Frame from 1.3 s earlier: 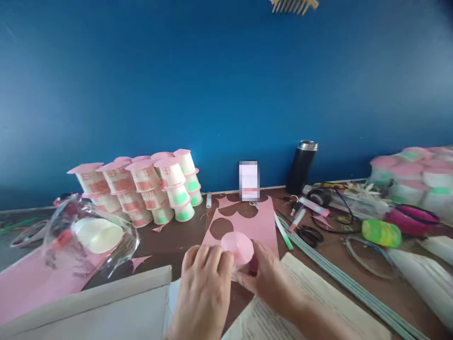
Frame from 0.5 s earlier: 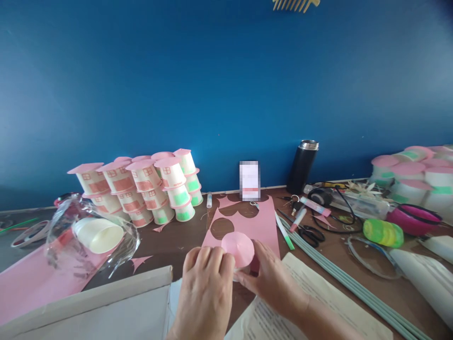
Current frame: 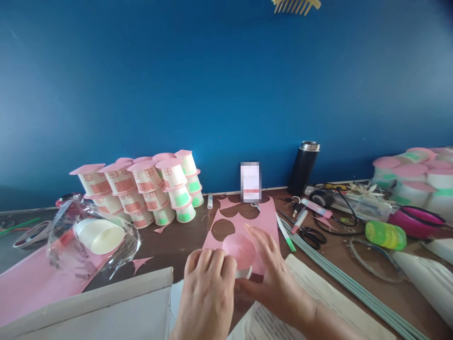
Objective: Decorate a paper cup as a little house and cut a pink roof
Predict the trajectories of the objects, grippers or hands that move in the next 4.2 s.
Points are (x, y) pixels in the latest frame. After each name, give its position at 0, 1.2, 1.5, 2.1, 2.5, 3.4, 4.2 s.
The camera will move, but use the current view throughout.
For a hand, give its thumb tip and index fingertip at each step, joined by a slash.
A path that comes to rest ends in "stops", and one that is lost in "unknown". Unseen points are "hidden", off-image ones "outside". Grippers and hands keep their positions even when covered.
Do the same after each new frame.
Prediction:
left hand: (222, 268)/(232, 278) (225, 240)/(225, 254) (231, 250)/(224, 258) (232, 255)/(223, 261) (233, 254)/(224, 261) (236, 260)/(229, 267) (237, 256)/(230, 268)
right hand: (242, 275)/(245, 229) (237, 271)/(250, 228) (239, 268)/(247, 230) (238, 268)/(252, 228) (240, 262)/(243, 229) (239, 266)/(251, 225) (239, 266)/(249, 228)

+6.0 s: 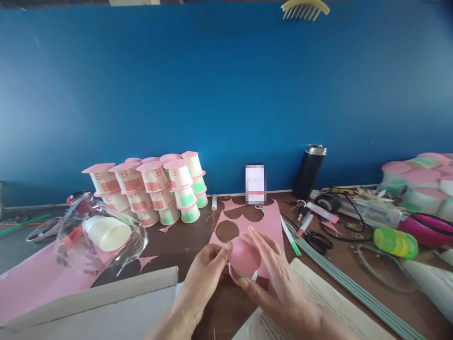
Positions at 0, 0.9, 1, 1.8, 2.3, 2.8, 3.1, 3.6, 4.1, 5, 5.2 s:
left hand: (233, 244)/(229, 261) (234, 250)/(241, 242) (233, 251)/(239, 245) (234, 268)/(241, 248) (245, 281)/(243, 263) (255, 287)/(254, 272) (256, 286)/(258, 269) (255, 281)/(259, 264) (240, 275)/(248, 266) (235, 270)/(231, 244) (233, 269)/(233, 247)
right hand: (242, 276)/(249, 229) (238, 278)/(247, 228) (237, 279)/(247, 228) (239, 289)/(246, 234) (240, 307)/(248, 235) (248, 316)/(250, 237) (246, 318)/(250, 236) (258, 280)/(264, 225) (253, 256)/(259, 228) (238, 300)/(251, 234) (238, 299)/(249, 236)

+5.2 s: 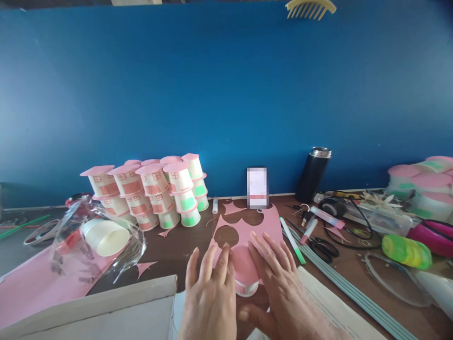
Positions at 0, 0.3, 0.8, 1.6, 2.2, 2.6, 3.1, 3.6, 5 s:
left hand: (234, 279)/(234, 254) (234, 274)/(234, 240) (237, 267)/(241, 244) (235, 272)/(237, 240) (236, 274)/(234, 241) (237, 278)/(238, 246) (244, 286)/(239, 251) (241, 281)/(234, 246) (235, 269)/(231, 237)
right hand: (240, 312)/(251, 244) (238, 302)/(251, 241) (239, 294)/(247, 245) (237, 297)/(242, 246) (243, 295)/(258, 241) (244, 294)/(253, 244) (243, 320)/(256, 249) (245, 307)/(262, 243) (244, 299)/(256, 236)

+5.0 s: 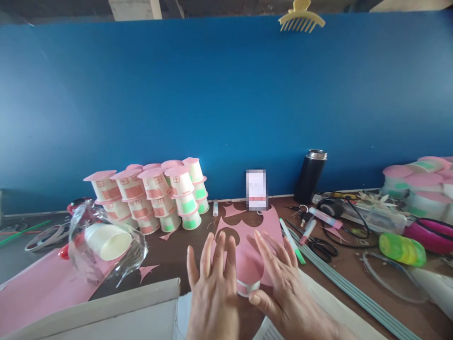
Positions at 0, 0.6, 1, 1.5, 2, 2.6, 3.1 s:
pink paper cone roof: (248, 263) (249, 264) (248, 265) (246, 264) (245, 262) (232, 239) (224, 226)
paper cup with red house drawing: (248, 287) (248, 287) (248, 287) (248, 287) (245, 284) (238, 261) (232, 249)
left hand: (237, 270)/(233, 238) (249, 269)/(244, 245) (239, 270)/(238, 239) (240, 277)/(239, 244) (243, 296)/(230, 254) (243, 265)/(232, 252) (223, 247)/(230, 249)
right hand: (246, 298)/(256, 237) (242, 297)/(257, 239) (242, 304)/(259, 242) (239, 325)/(255, 251) (277, 257)/(280, 228) (276, 252)/(274, 234) (267, 256)/(259, 247)

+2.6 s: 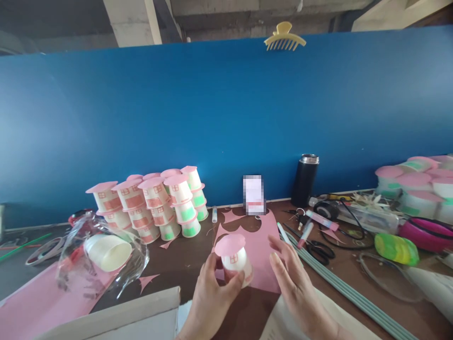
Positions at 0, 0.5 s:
pink paper cone roof: (230, 245) (222, 232)
paper cup with red house drawing: (236, 266) (230, 254)
left hand: (241, 271)/(231, 258) (221, 253)/(228, 255)
right hand: (273, 256)/(271, 239) (264, 260)/(257, 251)

